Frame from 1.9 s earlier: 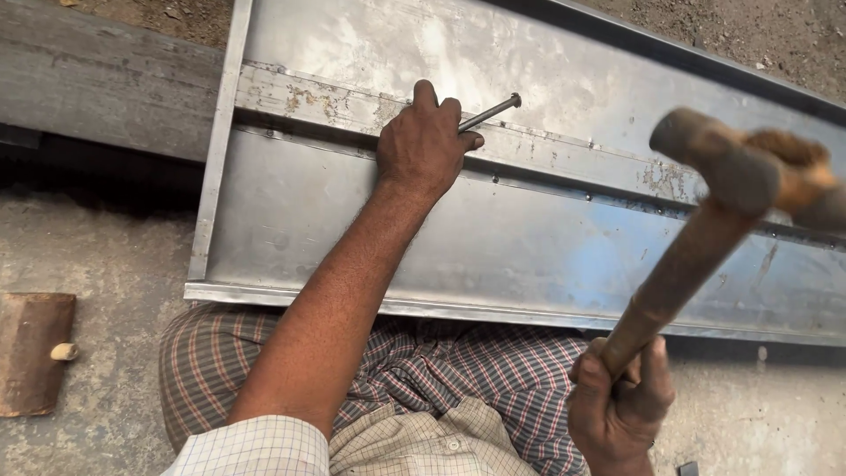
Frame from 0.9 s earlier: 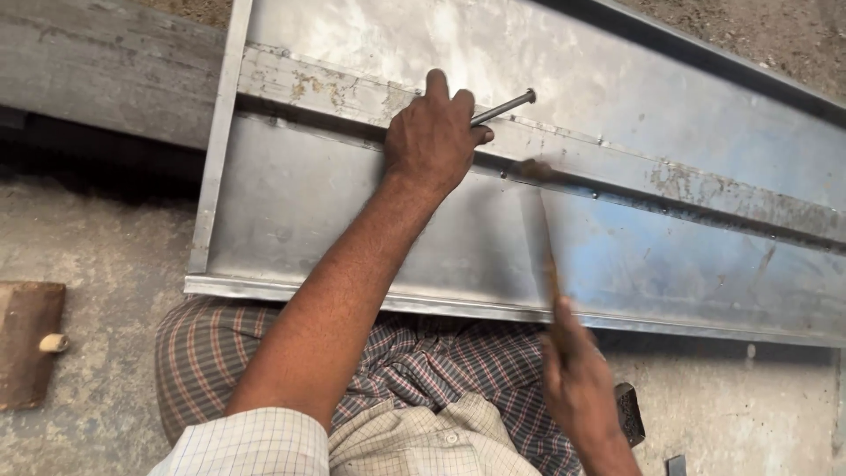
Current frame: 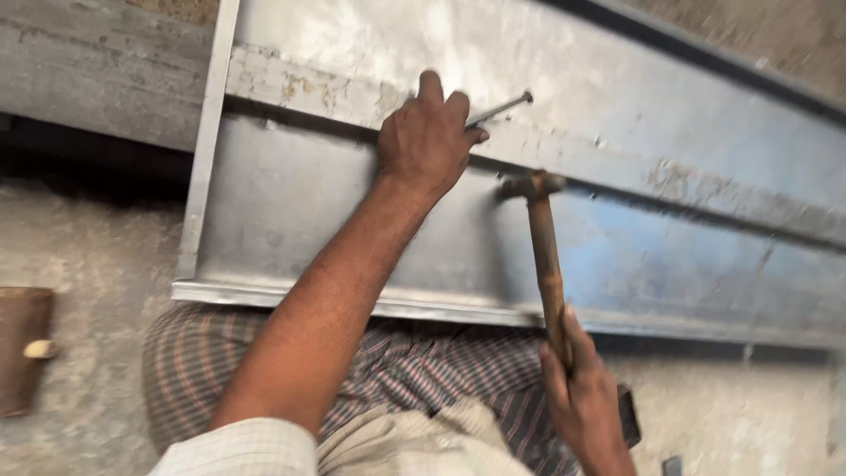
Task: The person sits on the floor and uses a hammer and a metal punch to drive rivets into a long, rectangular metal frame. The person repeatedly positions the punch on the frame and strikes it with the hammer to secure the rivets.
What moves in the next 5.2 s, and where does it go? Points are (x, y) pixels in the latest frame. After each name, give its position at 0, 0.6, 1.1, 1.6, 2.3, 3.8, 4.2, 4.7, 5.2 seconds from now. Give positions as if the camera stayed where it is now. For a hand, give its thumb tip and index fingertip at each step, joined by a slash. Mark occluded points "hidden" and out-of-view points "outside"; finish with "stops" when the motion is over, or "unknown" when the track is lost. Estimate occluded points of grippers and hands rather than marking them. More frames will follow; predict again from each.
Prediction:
ball-peen hammer with wooden handle: (547, 264) (642, 452) outside outside outside hidden hidden hidden hidden
metal punch: (485, 116) (470, 106) (412, 163) (160, 177) (81, 168) (297, 166) (314, 144) (517, 148) (523, 144)
long rectangular sheet-metal frame: (549, 159) (634, 179) (715, 240) (701, 218) (664, 187) (726, 237) (725, 223) (703, 204) (695, 201)
left hand: (496, 129)/(462, 109) (479, 129)/(454, 110) (419, 184)/(401, 158) (202, 198)/(171, 181) (120, 193)/(97, 191) (337, 188)/(300, 146) (363, 159)/(297, 107) (502, 175)/(494, 127) (511, 178)/(490, 120)
right hand: (560, 355)/(591, 311) (584, 467)/(608, 451) (623, 425)/(636, 420) (602, 420)/(607, 417) (596, 415)/(601, 413) (625, 395)/(627, 393) (485, 368)/(477, 355) (449, 339)/(444, 337) (434, 331)/(436, 344)

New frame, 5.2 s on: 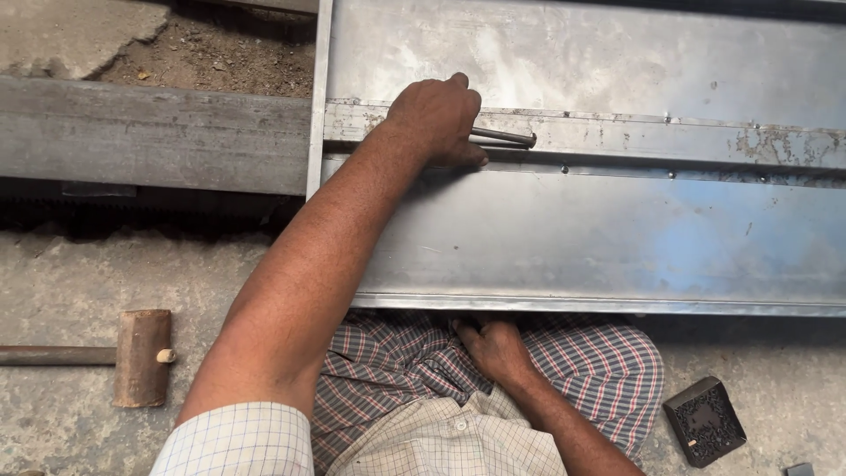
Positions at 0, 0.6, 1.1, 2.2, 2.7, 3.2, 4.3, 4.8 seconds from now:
metal punch: (486, 135) (284, 190) (308, 220) (307, 212) (310, 206) (314, 207) (238, 209) (326, 89)
long rectangular sheet-metal frame: (608, 141) (630, 147) (634, 149) (650, 159) (656, 155) (659, 159) (650, 167) (650, 167)
left hand: (481, 168)/(454, 121) (314, 201)/(273, 194) (344, 244)/(311, 218) (340, 253)/(326, 212) (342, 253)/(318, 209) (346, 254)/(324, 211) (261, 223)/(273, 220) (339, 85)/(352, 80)
right hand: (460, 327)/(468, 341) (481, 297)/(483, 292) (492, 258)/(495, 244) (473, 237)/(481, 220) (461, 228)/(472, 211) (462, 228)/(475, 211) (684, 462)/(703, 432) (693, 466)/(725, 428)

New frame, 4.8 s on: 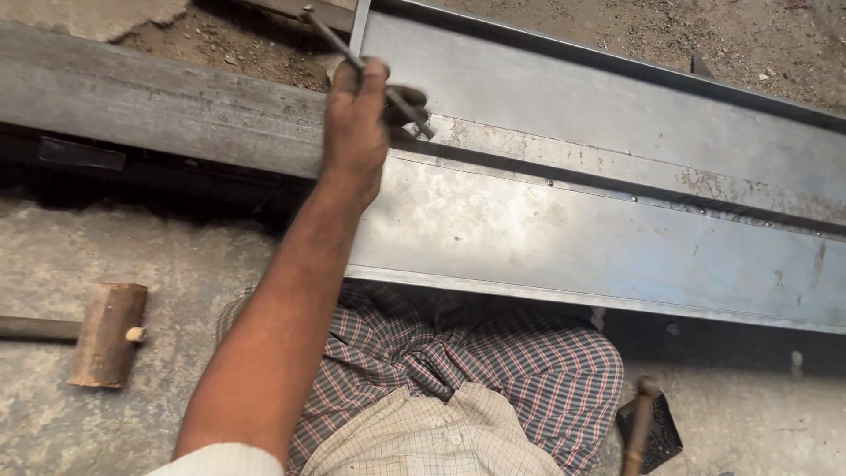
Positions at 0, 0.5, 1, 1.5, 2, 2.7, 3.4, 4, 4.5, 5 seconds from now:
ball-peen hammer with wooden handle: (636, 450) (606, 333) (521, 232) (550, 238) (523, 237) (544, 239) (548, 231) (552, 235) (537, 239) (536, 246)
metal punch: (366, 73) (430, 63) (435, 67) (432, 73) (436, 69) (433, 70) stops
long rectangular sheet-metal frame: (595, 168) (583, 159) (566, 150) (566, 150) (566, 150) (566, 150) (582, 163) (590, 168) (590, 165) (596, 161)
left hand: (380, 71)/(387, 70) (454, 76)/(448, 82) (455, 80)/(447, 80) (452, 82)/(445, 84) (453, 82)/(445, 85) (449, 82)/(441, 82) stops
right hand: (626, 432)/(649, 403) (593, 398)/(622, 362) (528, 303)/(547, 263) (545, 310)/(567, 267) (537, 307)/(552, 259) (528, 305)/(562, 276) (522, 303)/(542, 289) (526, 304)/(546, 285) (519, 304)/(537, 286) (552, 311)/(571, 276)

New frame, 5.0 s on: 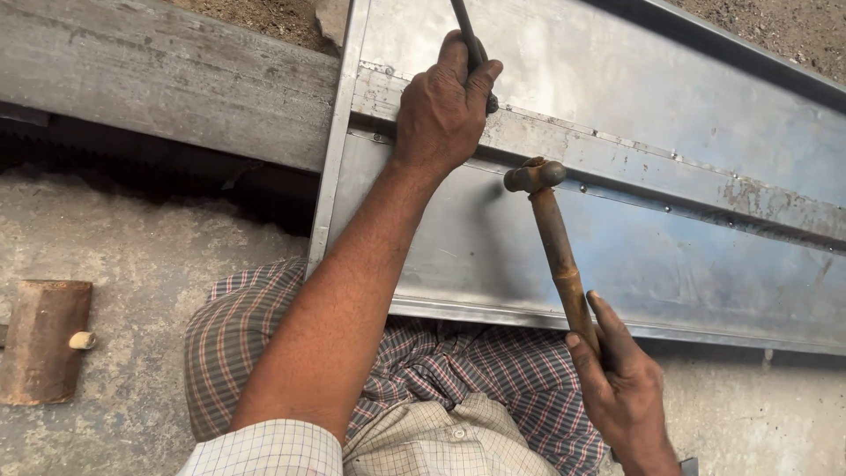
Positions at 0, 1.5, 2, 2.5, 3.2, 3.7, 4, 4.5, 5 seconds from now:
ball-peen hammer with wooden handle: (563, 264) (628, 340) (691, 274) (699, 285) (711, 301) (599, 296) (580, 255) (636, 262) (551, 248)
metal punch: (471, 42) (534, 129) (538, 144) (544, 151) (478, 56) (468, 101) (476, 97) stops
left hand: (493, 62)/(480, 64) (540, 153)/(523, 154) (536, 162)/(527, 156) (536, 165)/(532, 160) (507, 90)/(508, 98) (479, 122)/(448, 106) stops
right hand: (577, 341)/(598, 301) (627, 411)/(645, 371) (669, 363)/(718, 307) (699, 342)/(739, 283) (661, 396)/(716, 345) (586, 376)/(613, 329) (568, 351)/(591, 303) (584, 350)/(613, 304) (564, 344)/(585, 291)

